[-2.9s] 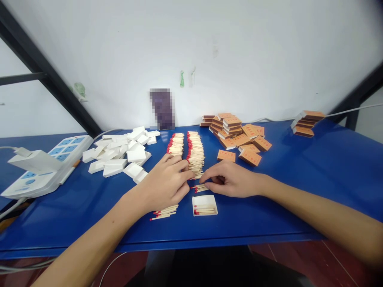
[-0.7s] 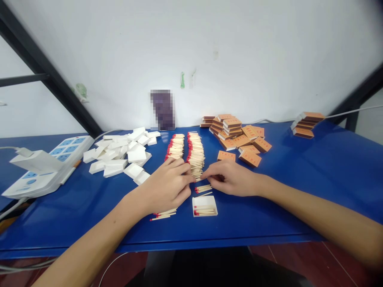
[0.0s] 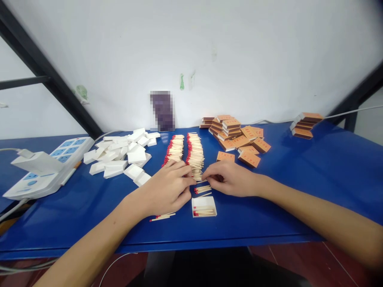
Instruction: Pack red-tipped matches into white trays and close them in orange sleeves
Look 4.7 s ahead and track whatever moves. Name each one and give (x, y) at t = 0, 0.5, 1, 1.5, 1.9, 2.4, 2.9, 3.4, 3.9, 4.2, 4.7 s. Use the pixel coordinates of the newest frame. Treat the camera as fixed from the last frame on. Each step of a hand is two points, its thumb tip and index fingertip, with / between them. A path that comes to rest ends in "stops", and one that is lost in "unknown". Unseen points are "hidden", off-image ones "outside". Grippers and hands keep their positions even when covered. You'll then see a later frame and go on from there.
bunch of red-tipped matches: (203, 191) (202, 189) (202, 190) (202, 190) (202, 190) (201, 190) (200, 186) stops
left hand: (189, 188)/(197, 188) (189, 186)/(194, 188) (188, 184)/(193, 184) (188, 183)/(191, 185) (190, 187)/(194, 190) (191, 187)/(196, 189) (197, 188)/(195, 188) (197, 187)/(192, 184) (196, 185)/(192, 186) stops
right hand: (211, 181)/(203, 186) (211, 183)/(207, 190) (211, 182)/(201, 185) (210, 182)/(202, 188) (207, 190)/(202, 188) (205, 198)/(201, 186) (204, 189)/(202, 189) (202, 186)/(202, 187) stops

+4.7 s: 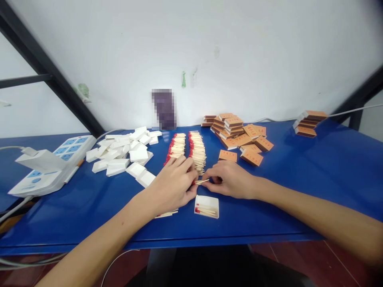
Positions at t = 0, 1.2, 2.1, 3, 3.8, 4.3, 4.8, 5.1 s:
bunch of red-tipped matches: (201, 182) (201, 184) (202, 182) (202, 183) (203, 182) (206, 193) (206, 202) (206, 203)
left hand: (197, 182)/(193, 183) (197, 184)/(194, 184) (197, 183)/(192, 183) (197, 184)/(193, 184) (198, 183)/(192, 183) (200, 192)/(197, 194) (197, 188)/(196, 189) (196, 188)/(193, 185)
right hand: (203, 184)/(204, 185) (205, 187)/(204, 186) (205, 186)/(207, 186) (206, 187)/(207, 186) (207, 185)/(208, 186) (214, 197)/(216, 196) (215, 209)/(218, 205) (210, 204)/(207, 203)

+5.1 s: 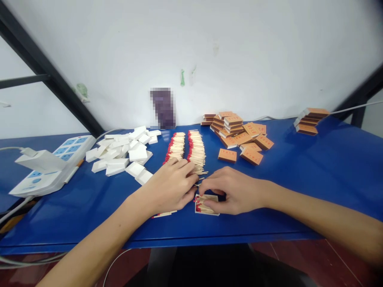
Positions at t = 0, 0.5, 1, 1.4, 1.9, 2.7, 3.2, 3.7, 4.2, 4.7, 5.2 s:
white matchbox tray: (206, 205) (208, 210) (208, 208) (210, 207) (208, 206) (208, 203) (204, 194) (207, 198) stops
bunch of red-tipped matches: (205, 203) (208, 210) (208, 207) (210, 206) (207, 205) (207, 203) (203, 194) (207, 198) stops
left hand: (195, 187)/(192, 185) (196, 186)/(193, 187) (198, 185)/(196, 187) (203, 205)/(202, 201) (204, 214)/(198, 197) (206, 215)/(195, 195) (205, 208)/(192, 191) (204, 211)/(196, 193) (191, 178)/(190, 179) (187, 180)/(192, 179) (189, 183)/(191, 184)
right hand: (209, 203)/(206, 202) (212, 233)/(199, 210) (215, 205)/(219, 199) (216, 190)/(223, 190) (215, 205)/(220, 205) (213, 203)/(208, 206) (210, 195)/(217, 199) (210, 191)/(215, 193) (208, 176)/(205, 178) (210, 175)/(211, 178) (210, 177)/(211, 179)

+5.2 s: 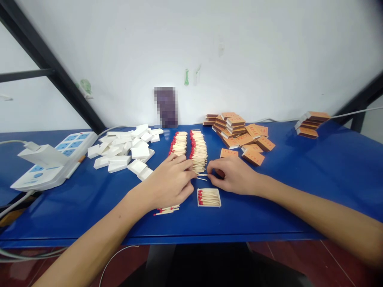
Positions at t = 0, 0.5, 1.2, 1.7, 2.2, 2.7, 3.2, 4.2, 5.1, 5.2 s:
left hand: (191, 181)/(193, 183) (192, 180)/(197, 179) (191, 180)/(195, 180) (192, 178)/(195, 178) (191, 177)/(196, 176) (191, 177)/(196, 176) stops
right hand: (211, 176)/(213, 179) (209, 179)/(210, 182) (209, 180)/(210, 182) (205, 175)/(206, 178) (209, 174)/(209, 177) (216, 176)/(217, 177) (212, 177)/(212, 180) (201, 182)/(206, 179) (204, 183)/(202, 179) (204, 184)/(205, 181)

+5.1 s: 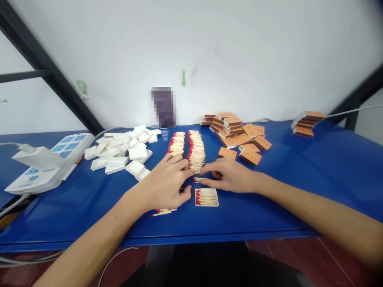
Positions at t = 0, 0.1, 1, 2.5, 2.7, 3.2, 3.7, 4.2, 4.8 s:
left hand: (190, 186)/(196, 177) (190, 186)/(196, 178) (193, 186)/(198, 183) (190, 181)/(196, 178) (191, 182)/(197, 178) (192, 186)/(201, 181) (188, 176)/(192, 175) (188, 176)/(192, 176) (190, 180)/(197, 178)

